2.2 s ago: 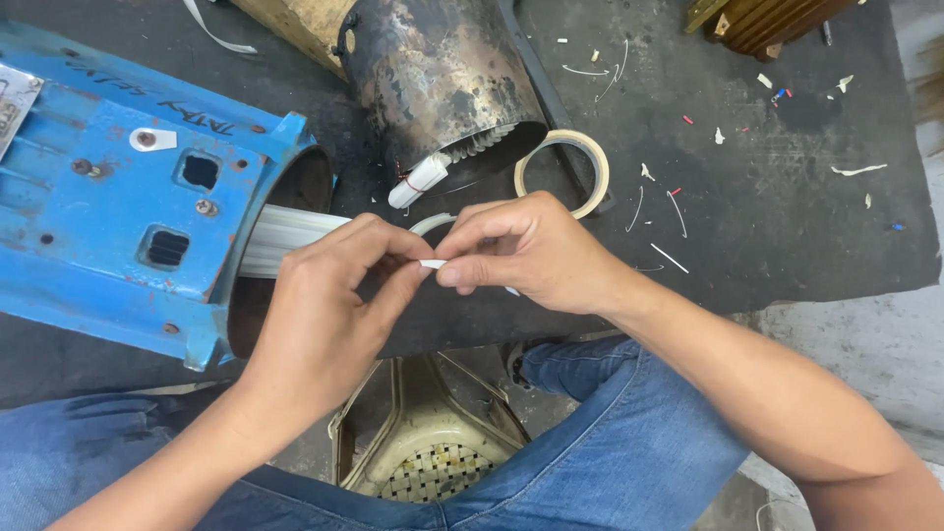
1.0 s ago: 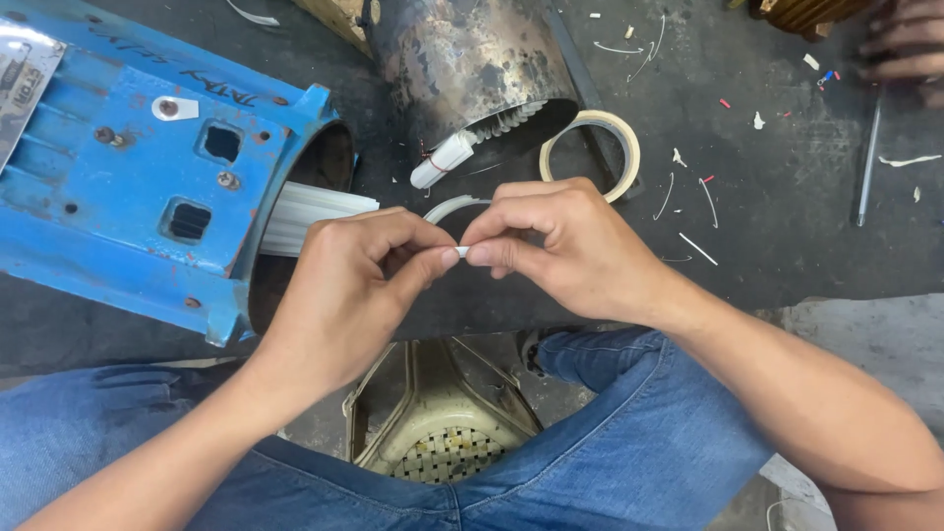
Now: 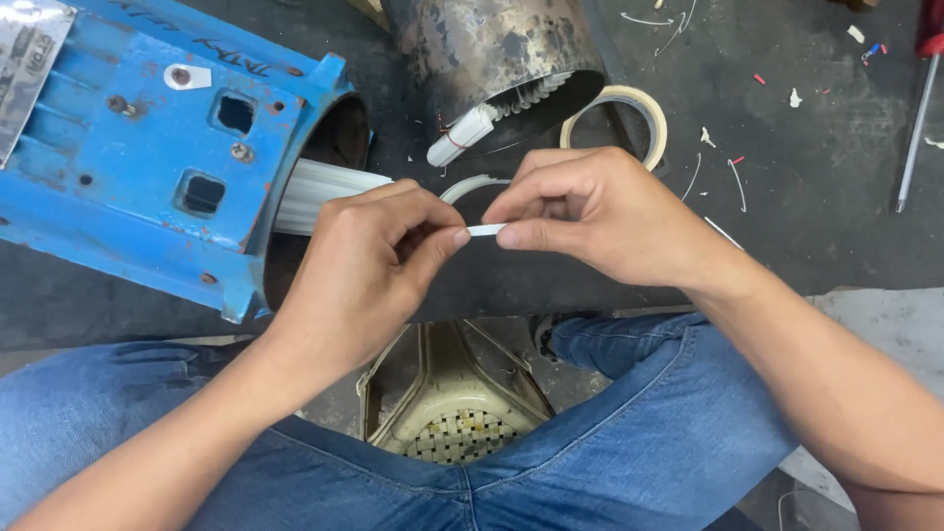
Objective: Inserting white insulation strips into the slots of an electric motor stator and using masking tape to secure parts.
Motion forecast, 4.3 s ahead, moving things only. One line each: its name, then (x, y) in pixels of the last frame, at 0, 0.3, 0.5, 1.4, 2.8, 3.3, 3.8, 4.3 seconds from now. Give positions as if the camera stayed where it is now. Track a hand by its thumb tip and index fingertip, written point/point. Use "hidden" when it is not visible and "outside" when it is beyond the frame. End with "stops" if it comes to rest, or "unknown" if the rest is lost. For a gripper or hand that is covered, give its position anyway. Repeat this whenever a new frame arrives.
white insulation strip: (484, 230) (482, 231) (480, 233) (482, 233) (486, 227) (489, 223) (486, 231) (509, 216)
left hand: (463, 233)/(463, 242) (478, 242)/(481, 241) (473, 235)/(476, 247) (481, 239)/(486, 254) (480, 233)/(480, 253) (478, 227)/(481, 254) (478, 238)/(475, 263) (483, 240)/(490, 229)
right hand: (498, 242)/(481, 228) (489, 242)/(478, 233) (483, 238)/(482, 236) (488, 230)/(485, 237) (502, 232)/(492, 225) (501, 214)/(509, 226) (491, 231)/(500, 236) (544, 230)/(527, 187)

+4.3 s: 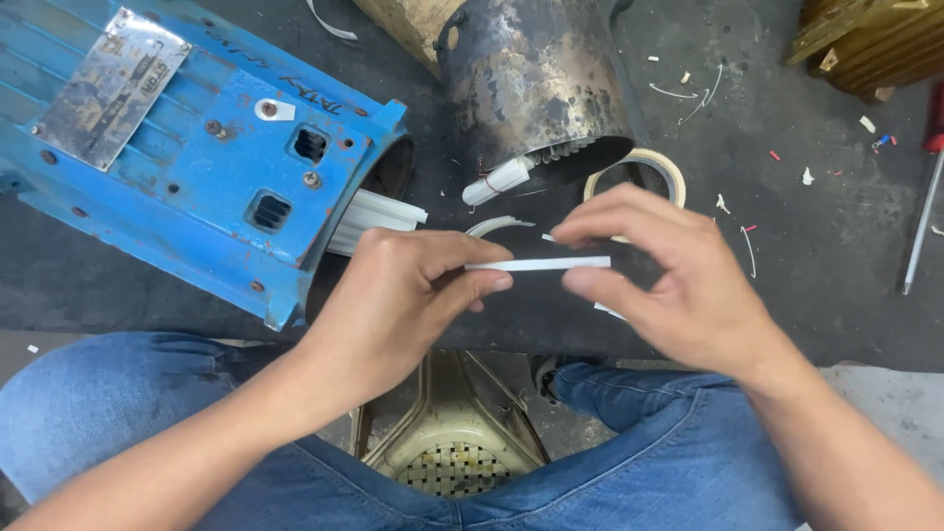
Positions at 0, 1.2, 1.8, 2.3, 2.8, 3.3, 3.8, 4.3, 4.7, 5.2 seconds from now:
white insulation strip: (537, 264) (524, 283) (561, 264) (535, 259) (526, 265) (520, 265) (528, 279) (542, 262) (532, 273) (540, 265)
left hand: (511, 283)/(518, 273) (506, 283)/(518, 297) (533, 294)/(536, 283) (526, 283)/(539, 217) (518, 280)/(533, 248) (515, 285)/(524, 243) (517, 281)/(507, 288) (515, 274)/(527, 249) (513, 279)/(518, 257) (505, 267)/(514, 242)
right hand: (569, 280)/(556, 239) (526, 284)/(528, 285) (546, 277)/(541, 265) (545, 284)/(520, 248) (548, 281)/(536, 248) (538, 274)/(536, 248) (539, 275)/(534, 264) (536, 268)/(539, 246) (540, 266)/(540, 258) (552, 278)/(561, 255)

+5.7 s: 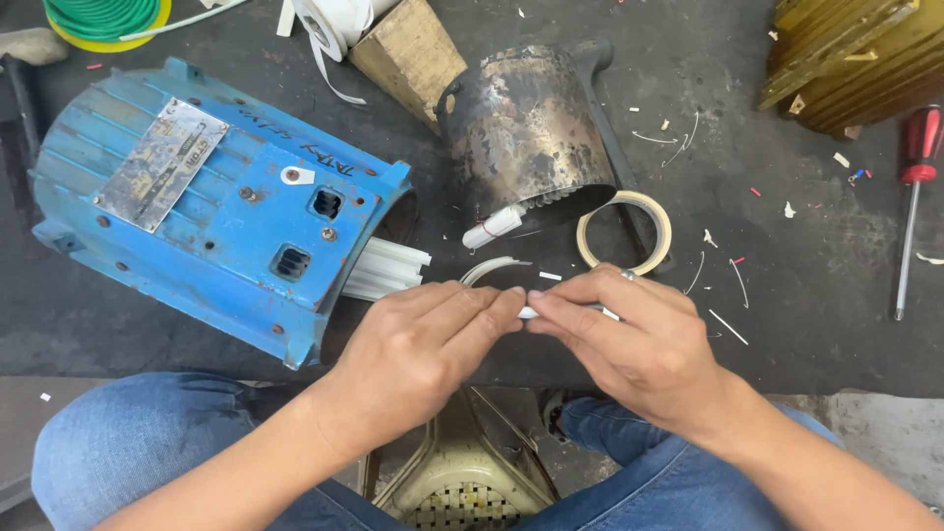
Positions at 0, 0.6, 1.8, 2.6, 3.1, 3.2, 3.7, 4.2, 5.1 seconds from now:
white insulation strip: (531, 313) (526, 299) (525, 305) (522, 305) (507, 286) (492, 287) hidden hidden hidden
white insulation strip: hidden hidden hidden hidden hidden hidden hidden (484, 272) (532, 330)
left hand: (506, 319)/(518, 295) (505, 309)/(499, 291) (516, 314)/(508, 275) (504, 313)/(498, 289) (500, 328)/(475, 248) (385, 253)/(361, 177) (267, 166)/(270, 141) (446, 332)/(429, 258) (520, 330)/(533, 326)
right hand: (530, 321)/(533, 295) (547, 307)/(543, 281) (535, 318)/(538, 290) (533, 324)/(540, 290) (538, 299)/(541, 276) (524, 298)/(528, 281) (407, 306)/(412, 265) (522, 279)/(542, 250) (531, 348)/(526, 327)

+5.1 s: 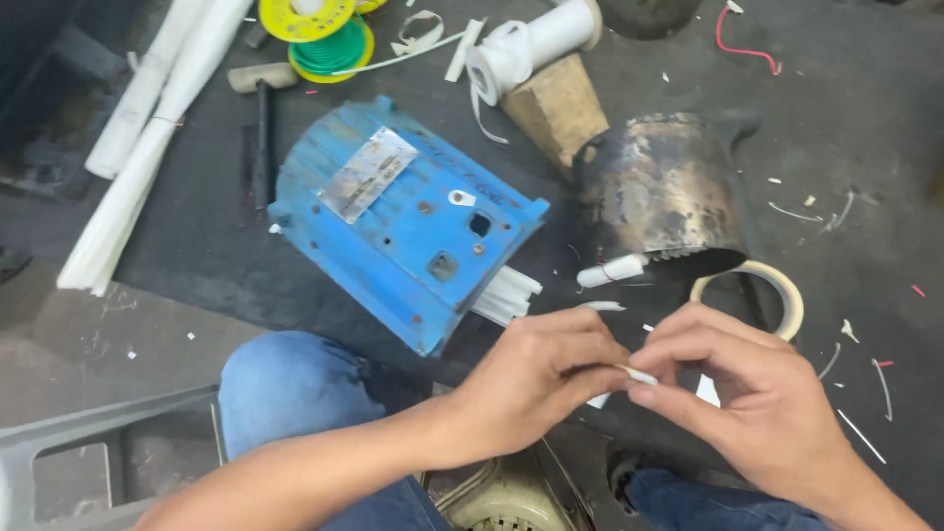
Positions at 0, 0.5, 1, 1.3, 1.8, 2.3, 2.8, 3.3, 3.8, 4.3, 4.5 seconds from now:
white insulation strip: (640, 376) (659, 351) (635, 364) (644, 377) (635, 372) (618, 353) (615, 346) (621, 349) (613, 349) (607, 338) (610, 341)
left hand: (629, 374)/(641, 373) (609, 347)/(624, 337) (596, 346)/(618, 346) (600, 360)/(624, 361) (612, 364)/(624, 371) (614, 357)/(613, 364) (603, 345)/(606, 359) (611, 344)/(614, 358) (607, 351)/(615, 349) (602, 337)/(602, 342) (601, 337)/(603, 346)
right hand: (635, 394)/(634, 372) (626, 352)/(627, 351) (616, 362)/(597, 344) (618, 374)/(599, 358) (616, 379)/(606, 368) (611, 363)/(606, 357) (620, 356)/(607, 349) (627, 353)/(614, 354) (621, 357)/(611, 353) (614, 348)/(617, 348) (617, 347)/(618, 351)

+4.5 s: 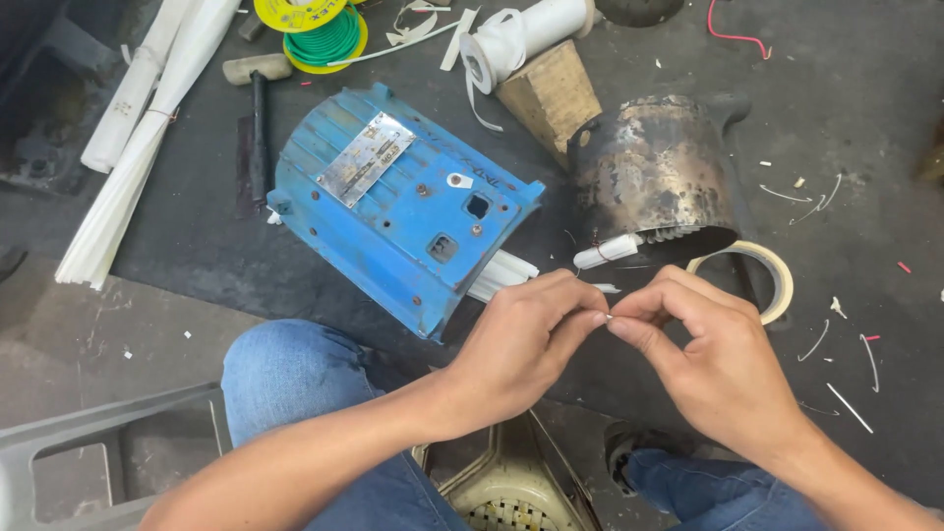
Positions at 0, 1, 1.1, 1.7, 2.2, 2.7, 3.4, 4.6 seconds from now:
white insulation strip: (609, 317) (619, 335) (617, 334) (621, 333) (610, 336) (617, 336) (614, 318) (617, 325)
left hand: (600, 313)/(603, 321) (613, 330)/(609, 349) (610, 330)/(607, 348) (605, 331)/(608, 337) (624, 350)/(618, 344) (610, 341)/(612, 359) (607, 328)/(610, 336) (612, 328)/(618, 346)
right hand: (616, 323)/(617, 328) (626, 341)/(625, 346) (625, 340)/(626, 346) (635, 342)/(624, 335) (625, 335)/(622, 341) (632, 341)/(625, 341) (628, 337)/(609, 313) (632, 322)/(629, 326)

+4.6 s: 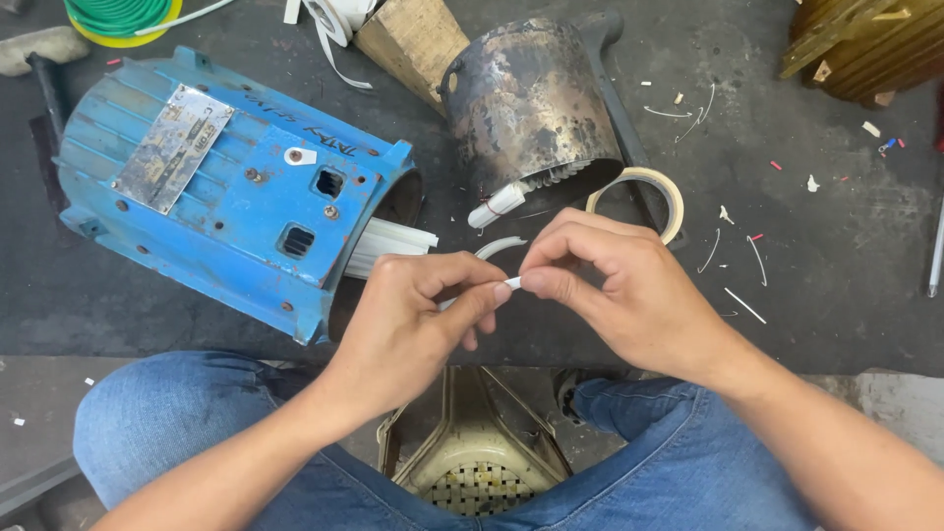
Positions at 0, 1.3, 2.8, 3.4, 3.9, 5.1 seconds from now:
white insulation strip: (512, 283) (512, 288) (533, 277) (510, 277) (506, 281) (510, 285)
left hand: (507, 288)/(517, 305) (505, 292)/(510, 300) (502, 287)/(514, 260) (503, 291)/(507, 253) (499, 292)/(506, 275) (500, 291)/(498, 282)
right hand: (526, 277)/(525, 282) (522, 283)/(528, 297) (533, 304)/(519, 259) (529, 283)/(524, 258) (529, 275)/(517, 269) (523, 283)/(521, 272)

